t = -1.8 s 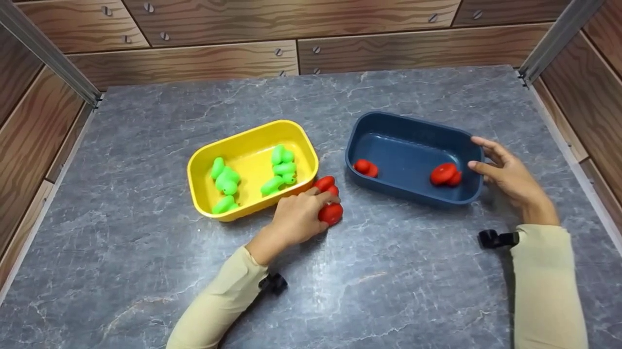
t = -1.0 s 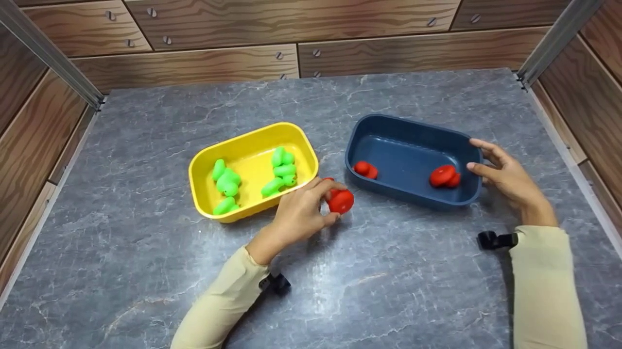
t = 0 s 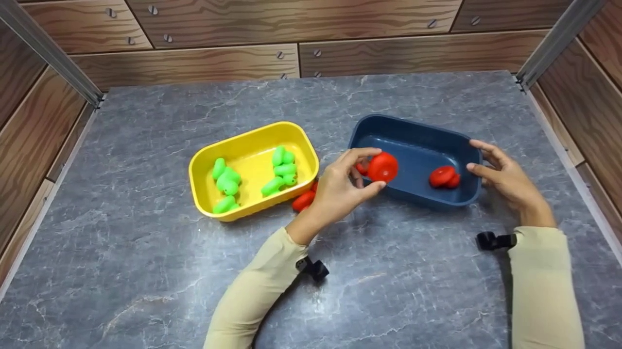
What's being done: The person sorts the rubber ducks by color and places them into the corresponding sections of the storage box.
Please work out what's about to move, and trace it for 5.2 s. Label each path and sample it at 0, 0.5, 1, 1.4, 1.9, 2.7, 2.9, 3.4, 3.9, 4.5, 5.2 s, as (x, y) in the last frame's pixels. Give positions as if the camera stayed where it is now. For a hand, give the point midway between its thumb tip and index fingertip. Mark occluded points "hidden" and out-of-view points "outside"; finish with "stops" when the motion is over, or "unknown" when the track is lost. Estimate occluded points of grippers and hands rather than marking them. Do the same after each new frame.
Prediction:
red rubber duck: (383, 168) (389, 157) (402, 153) (405, 150) (406, 145) (426, 187) stops
left hand: (388, 174) (396, 163) (409, 159) (411, 155) (411, 151) (409, 146) (408, 150) (379, 160) (354, 170) (331, 195) (322, 211)

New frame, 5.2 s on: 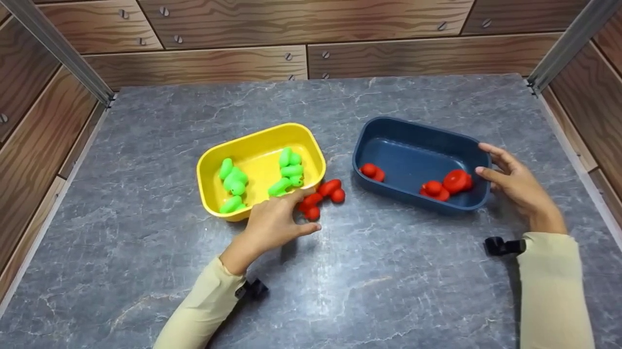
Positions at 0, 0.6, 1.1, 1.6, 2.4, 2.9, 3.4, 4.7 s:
red rubber duck: (310, 206) (319, 211) (320, 210) (321, 211) (330, 200) (365, 176) (398, 156) (444, 158)
left hand: (328, 213) (328, 217) (327, 216) (324, 214) (331, 205) (365, 183) (398, 163) (391, 150)

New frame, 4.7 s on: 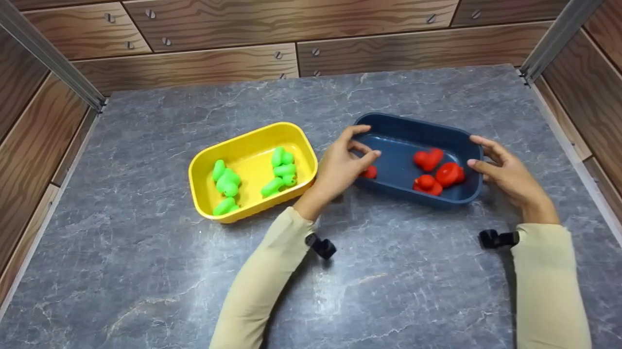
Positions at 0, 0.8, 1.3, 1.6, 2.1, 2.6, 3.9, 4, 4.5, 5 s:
red rubber duck: (327, 188) (327, 188) (327, 188) (330, 189) (327, 199) (328, 210) (336, 210) (336, 207) (347, 182) (375, 159)
left hand: (383, 146) (346, 175) (349, 187) (348, 192) (343, 201) (338, 212) (339, 215) (340, 212) (348, 191) (377, 170)

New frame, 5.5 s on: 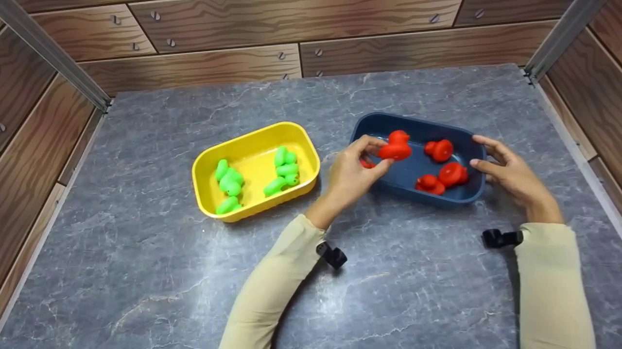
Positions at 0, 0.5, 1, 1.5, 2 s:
red rubber duck: (396, 146) (405, 142) (400, 139) (404, 143) (419, 152)

